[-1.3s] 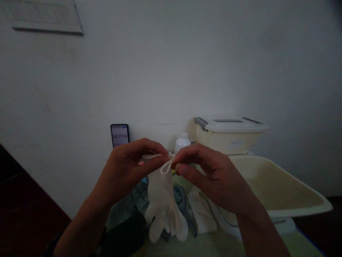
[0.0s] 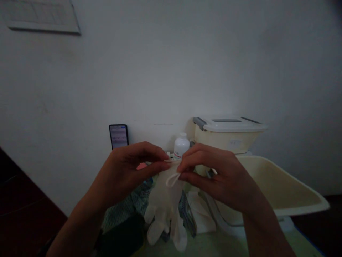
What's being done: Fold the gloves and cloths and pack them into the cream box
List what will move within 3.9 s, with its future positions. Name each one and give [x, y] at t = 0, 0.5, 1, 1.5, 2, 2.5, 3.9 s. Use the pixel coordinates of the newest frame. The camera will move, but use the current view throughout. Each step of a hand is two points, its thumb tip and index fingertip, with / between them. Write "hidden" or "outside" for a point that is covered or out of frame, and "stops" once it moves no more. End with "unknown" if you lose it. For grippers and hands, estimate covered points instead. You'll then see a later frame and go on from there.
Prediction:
white latex glove: [166, 198] [169, 199] [171, 195] [167, 197] [167, 197] [171, 193] [180, 173]
left hand: [168, 168]/[166, 162] [169, 163]/[169, 162] [165, 165]/[165, 159] [163, 169]/[169, 166] [166, 172]/[169, 166] [180, 177]/[170, 153] [181, 177]/[171, 169]
right hand: [181, 178]/[180, 177] [179, 169]/[177, 167] [181, 167]/[178, 166] [179, 170]/[179, 166] [175, 170]/[179, 163] [183, 151]/[189, 150] [199, 135]/[205, 136]

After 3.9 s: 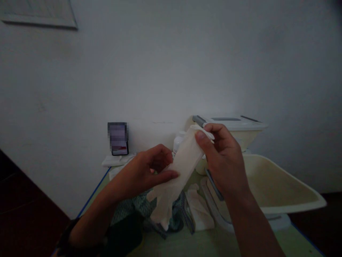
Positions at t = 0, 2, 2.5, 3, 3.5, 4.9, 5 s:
white latex glove: [178, 171] [193, 162] [187, 170] [176, 179] [166, 200] [166, 208] [163, 204]
left hand: [179, 175]/[169, 167] [160, 195]/[167, 190] [184, 190]/[188, 175] [177, 205]/[179, 203] [160, 204]/[171, 187] [165, 186]/[166, 190] [164, 187]/[168, 190]
right hand: [197, 133]/[203, 134] [225, 120]/[225, 124] [192, 136]/[199, 134] [192, 133]/[197, 133] [160, 153]/[163, 153] [162, 192]/[163, 187] [163, 215]/[162, 211]

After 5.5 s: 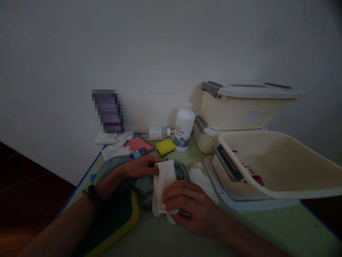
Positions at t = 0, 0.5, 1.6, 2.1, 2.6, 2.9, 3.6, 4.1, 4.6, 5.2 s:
white latex glove: [164, 184] [164, 187] [168, 191] [167, 192] [168, 191] [169, 193] [169, 194] [167, 197] [169, 193] [177, 179]
left hand: [164, 172]/[171, 173] [166, 170]/[170, 174] [166, 172]/[164, 178] [166, 171]/[165, 175] [162, 167]/[167, 168] [160, 188]/[172, 173] [162, 185]/[171, 170] [161, 179]/[169, 172] [167, 171]/[168, 175] [178, 167]/[180, 157]
right hand: [171, 214]/[166, 215] [170, 221]/[166, 222] [176, 188]/[181, 197] [172, 196]/[177, 205] [178, 186]/[184, 194] [176, 187]/[179, 194] [174, 189]/[174, 189] [169, 207]/[165, 206] [177, 190]/[183, 183] [176, 191]/[171, 187]

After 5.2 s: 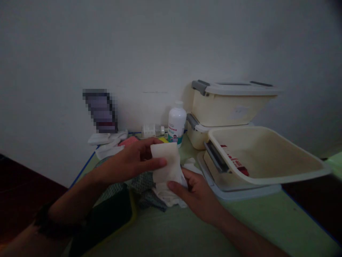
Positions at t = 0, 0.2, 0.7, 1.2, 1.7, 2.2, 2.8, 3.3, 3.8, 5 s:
white latex glove: [168, 173] [161, 166] [157, 163] [156, 161] [155, 162] [154, 164] [156, 166] [158, 168] [162, 178] [148, 141]
left hand: [168, 161]/[171, 153] [165, 157]/[164, 150] [158, 149]/[158, 141] [157, 145]/[156, 140] [156, 147]/[156, 143] [154, 146]/[158, 141] [159, 150]/[161, 146] [165, 151]/[162, 149] [160, 157]/[162, 149] [142, 101]/[143, 103]
right hand: [167, 184]/[164, 181] [173, 176]/[168, 177] [174, 175]/[175, 176] [175, 180]/[172, 173] [178, 180]/[177, 177] [169, 189]/[171, 179] [168, 187]/[169, 185] [169, 190]/[172, 189] [172, 183]/[174, 183] [171, 169]/[174, 145]

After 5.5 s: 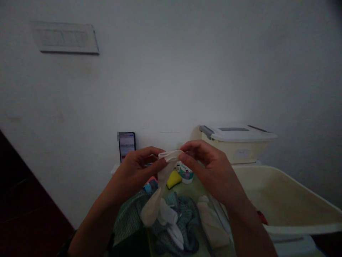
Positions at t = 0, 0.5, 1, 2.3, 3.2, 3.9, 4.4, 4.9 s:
white latex glove: [160, 187] [167, 189] [179, 204] [187, 209] [190, 209] [185, 208] [200, 187] [201, 194]
left hand: [170, 162]/[169, 162] [170, 161]/[168, 161] [175, 165]/[173, 163] [184, 173]/[178, 163] [183, 170]/[183, 163] [182, 167]/[181, 163] [198, 187]/[187, 167] [197, 203]/[192, 178]
right hand: [180, 156]/[179, 153] [182, 169]/[183, 158] [187, 172]/[188, 161] [191, 167]/[190, 162] [196, 166]/[191, 165] [188, 169]/[190, 155] [218, 141]/[230, 141] [232, 136]/[242, 136]

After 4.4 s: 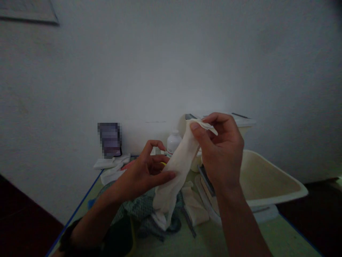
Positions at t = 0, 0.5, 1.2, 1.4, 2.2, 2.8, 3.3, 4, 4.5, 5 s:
white latex glove: [175, 171] [178, 178] [186, 160] [184, 158] [177, 169] [183, 166] [180, 181] [166, 215] [159, 218] [160, 212]
left hand: [176, 172]/[165, 153] [173, 187]/[172, 164] [165, 184]/[169, 176] [160, 183]/[165, 175] [181, 201]/[181, 175] [175, 187]/[178, 183] [178, 202]/[179, 203] outside/[182, 247] [155, 194]/[160, 187] [157, 191]/[157, 191]
right hand: [194, 125]/[205, 124] [209, 120]/[219, 119] [212, 119]/[224, 119] [206, 120]/[216, 120] [193, 124]/[204, 124] [210, 119]/[220, 118] [207, 119]/[217, 118] [162, 147]/[167, 135] [152, 166]/[148, 157] [152, 163]/[150, 156]

